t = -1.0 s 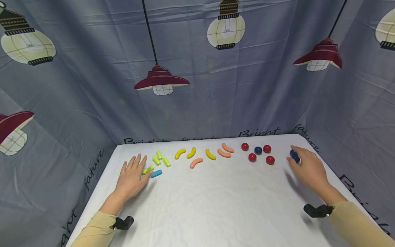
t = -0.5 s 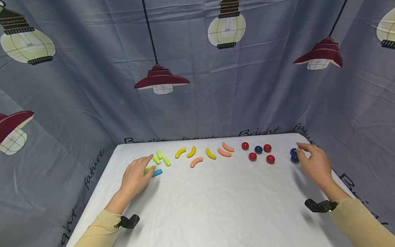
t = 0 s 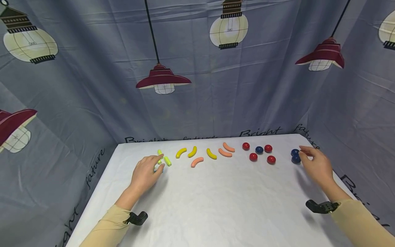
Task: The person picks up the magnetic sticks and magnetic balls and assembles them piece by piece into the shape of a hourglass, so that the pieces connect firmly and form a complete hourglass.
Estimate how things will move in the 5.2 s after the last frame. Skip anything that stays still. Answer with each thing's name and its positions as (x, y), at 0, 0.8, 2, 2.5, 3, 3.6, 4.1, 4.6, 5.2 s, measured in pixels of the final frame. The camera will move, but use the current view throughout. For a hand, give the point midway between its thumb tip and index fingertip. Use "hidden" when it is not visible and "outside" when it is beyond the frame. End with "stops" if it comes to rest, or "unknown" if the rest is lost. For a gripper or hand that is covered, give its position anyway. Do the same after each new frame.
pink curved magnetic stick: (197, 161) (197, 161) (197, 161) (197, 161) (199, 160) (199, 160) (199, 164) (198, 169) (198, 170)
dark blue magnetic ball: (296, 159) (296, 159) (296, 159) (296, 159) (296, 159) (296, 159) (296, 159) (295, 163) (276, 174)
left hand: (166, 160) (177, 161) (190, 161) (201, 160) (203, 160) (203, 161) (203, 166) (202, 171) (203, 172)
right hand: (306, 150) (308, 153) (308, 159) (306, 160) (305, 161) (304, 161) (304, 162) (303, 166) (281, 176)

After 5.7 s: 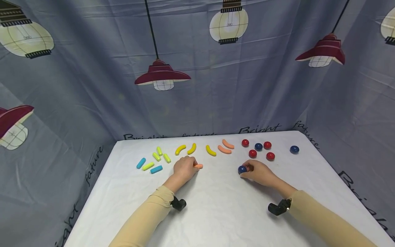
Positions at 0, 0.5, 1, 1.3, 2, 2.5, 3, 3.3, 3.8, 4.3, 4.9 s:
pink curved magnetic stick: (198, 166) (202, 168) (204, 169) (206, 169) (206, 171) stops
dark blue magnetic ball: (243, 169) (220, 168) (216, 168) (215, 168) stops
left hand: (202, 168) (205, 171) (208, 172) (210, 172) stops
right hand: (246, 172) (223, 170) (219, 171) (218, 171) (218, 171) (216, 171) (218, 171) (222, 167) (227, 155) (229, 150) (228, 152)

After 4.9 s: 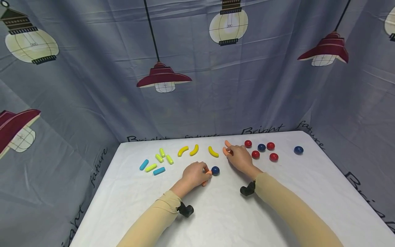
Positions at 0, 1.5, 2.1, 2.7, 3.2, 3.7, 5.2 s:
pink curved magnetic stick: (208, 174) (208, 174) (208, 174) (208, 174) (207, 174) (207, 174) (210, 199)
pink curved magnetic stick: (226, 152) (233, 170) (228, 169) (226, 169) (226, 169) (226, 170) (213, 172)
dark blue magnetic ball: (215, 171) (215, 171) (215, 171) (215, 171) (215, 171) (215, 171) (207, 184)
right hand: (231, 153) (236, 172) (231, 171) (230, 172) (229, 172) (230, 173) (220, 173)

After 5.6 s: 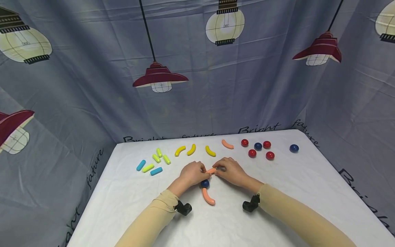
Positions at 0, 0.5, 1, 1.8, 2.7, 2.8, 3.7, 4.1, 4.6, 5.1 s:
dark blue magnetic ball: (294, 148) (294, 148) (294, 148) (294, 148) (293, 149) (294, 150) (288, 155) (288, 157) (274, 151) (241, 159)
right hand: (218, 171) (231, 164) (246, 156) (301, 146) (301, 148) (301, 149) (293, 156) (293, 159) (278, 153) (246, 161)

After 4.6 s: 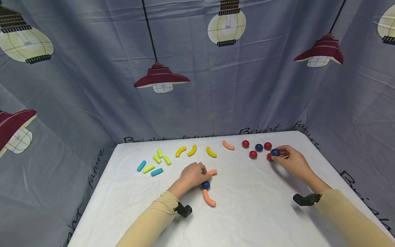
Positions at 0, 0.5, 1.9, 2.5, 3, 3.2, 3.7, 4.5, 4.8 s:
pink curved magnetic stick: (208, 199) (208, 199) (207, 199) (207, 200) (213, 204) stops
dark blue magnetic ball: (275, 153) (242, 161) (221, 172) (220, 172) (217, 172) stops
right hand: (279, 154) (247, 162) (224, 173) (224, 174) (220, 174) (220, 173) (225, 166) (230, 149) (230, 150)

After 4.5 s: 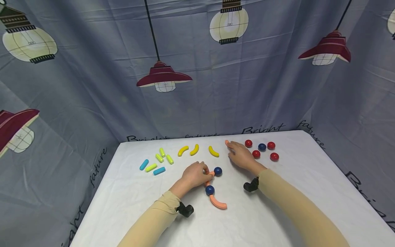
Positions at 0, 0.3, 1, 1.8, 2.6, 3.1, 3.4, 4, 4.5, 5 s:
pink curved magnetic stick: (217, 204) (217, 203) (217, 204) (217, 204) (217, 204) (217, 204) (217, 204) (219, 205) (232, 211) (232, 211)
pink curved magnetic stick: (210, 176) (210, 176) (210, 176) (210, 176) (210, 176) (210, 177) (209, 177) (207, 184) (208, 196) (207, 198)
pink curved magnetic stick: (228, 143) (228, 144) (233, 157) (238, 171) (236, 172) (229, 172) (228, 172) (226, 172) (217, 175) (215, 177)
dark blue magnetic ball: (210, 190) (210, 190) (210, 191) (210, 191) (210, 191) (210, 190) (209, 191) (210, 193) (218, 205) (219, 207)
dark blue magnetic ball: (218, 172) (218, 171) (217, 171) (218, 171) (218, 172) (218, 171) (218, 171) (215, 172) (209, 183) (207, 185)
right hand: (232, 149) (232, 149) (237, 163) (241, 169) (241, 174) (233, 175) (232, 175) (230, 175) (221, 176) (221, 174)

